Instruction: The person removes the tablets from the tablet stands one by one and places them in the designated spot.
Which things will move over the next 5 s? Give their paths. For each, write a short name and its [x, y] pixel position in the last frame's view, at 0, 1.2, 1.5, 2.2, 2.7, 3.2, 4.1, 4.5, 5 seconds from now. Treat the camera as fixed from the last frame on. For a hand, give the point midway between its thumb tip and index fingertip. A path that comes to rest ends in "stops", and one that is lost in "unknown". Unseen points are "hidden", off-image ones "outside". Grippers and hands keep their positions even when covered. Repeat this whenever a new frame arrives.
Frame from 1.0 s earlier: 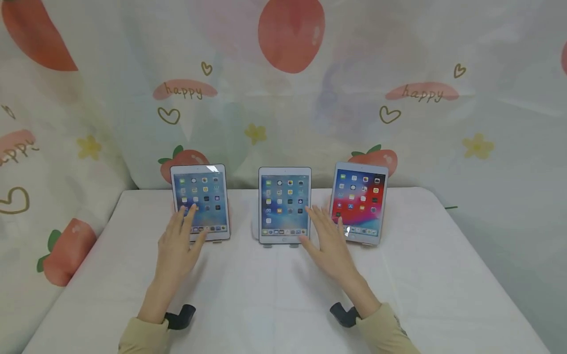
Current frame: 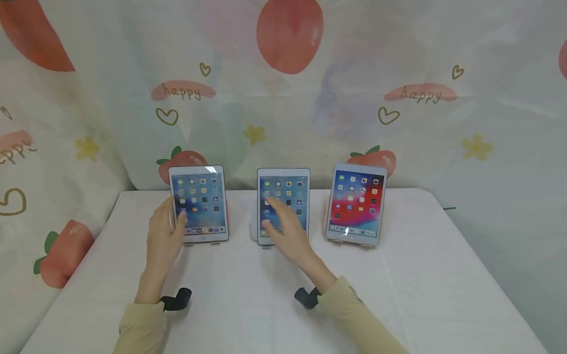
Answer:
left hand: [189, 204] [176, 189] [175, 187] [177, 180] stops
right hand: [275, 209] [254, 191] [248, 187] [236, 176] [233, 175] [233, 177] stops

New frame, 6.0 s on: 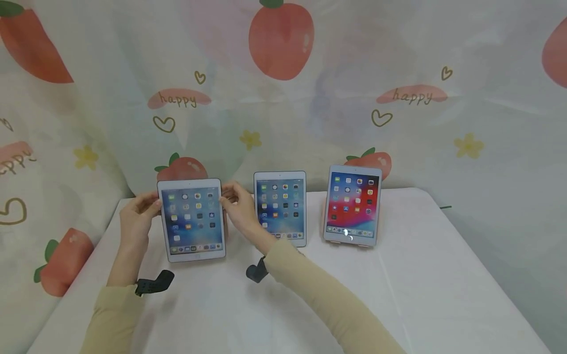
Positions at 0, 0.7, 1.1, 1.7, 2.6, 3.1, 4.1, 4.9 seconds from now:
white tablet with blue screen: [191, 220] [191, 237] [192, 249] [192, 268] [191, 283] [191, 288] [193, 295] [193, 297]
left hand: [173, 197] [172, 210] [172, 221] [173, 237] [179, 252] [180, 257] [179, 264] [181, 265]
right hand: [230, 193] [232, 206] [232, 218] [232, 232] [233, 247] [233, 251] [234, 260] [235, 256]

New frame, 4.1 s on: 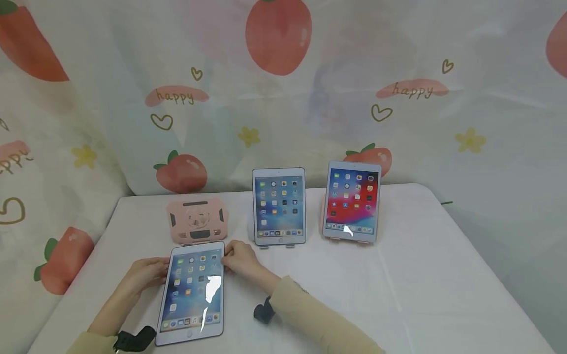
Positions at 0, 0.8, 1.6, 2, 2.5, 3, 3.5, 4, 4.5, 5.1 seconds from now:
left hand: [179, 262] [181, 262] [195, 253] [209, 242] [225, 230] [236, 222] [247, 212] [253, 199] [255, 187] [261, 181]
right hand: [233, 257] [235, 253] [244, 246] [255, 240] [267, 231] [282, 222] [301, 211] [314, 195] [318, 184] [314, 180]

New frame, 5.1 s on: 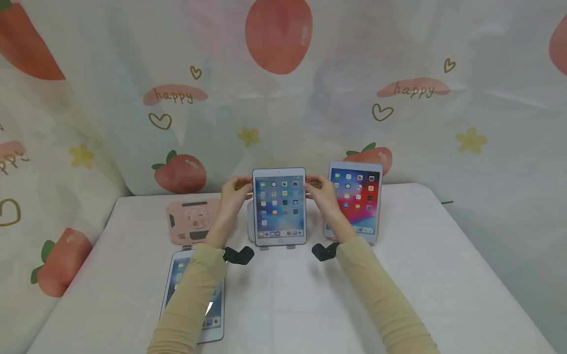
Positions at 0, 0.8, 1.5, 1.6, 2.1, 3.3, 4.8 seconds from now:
white tablet with blue screen: [280, 206] [280, 206] [280, 208] [279, 208] [281, 212] [281, 245] [281, 289]
left hand: [261, 181] [264, 183] [264, 184] [263, 185] [264, 187] [261, 214] [260, 252]
right hand: [315, 180] [313, 181] [315, 181] [315, 182] [317, 185] [318, 210] [315, 249]

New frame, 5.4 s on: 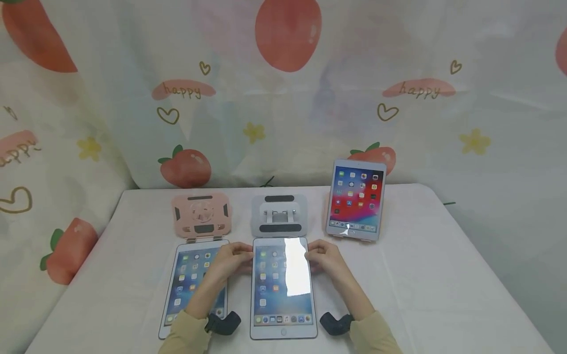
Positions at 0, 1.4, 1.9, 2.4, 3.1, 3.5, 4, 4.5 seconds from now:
left hand: [263, 250] [263, 255] [265, 250] [278, 240] [304, 220] [315, 208] [324, 188] [330, 171]
right hand: [316, 251] [317, 249] [320, 247] [334, 236] [361, 220] [379, 207] [393, 191] [399, 174]

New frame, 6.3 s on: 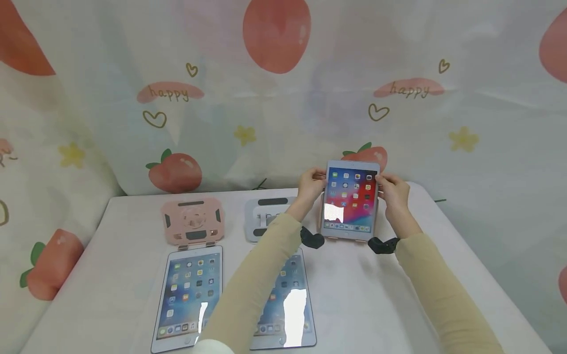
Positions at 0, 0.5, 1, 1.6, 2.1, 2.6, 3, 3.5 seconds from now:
white tablet with red screen: [350, 201] [351, 201] [354, 201] [357, 202] [358, 205] [362, 215] [363, 231] [364, 256]
left hand: [336, 178] [337, 179] [340, 179] [340, 181] [340, 186] [343, 197] [342, 211] [342, 229]
right hand: [386, 174] [389, 174] [393, 176] [396, 177] [399, 181] [405, 191] [406, 205] [405, 224]

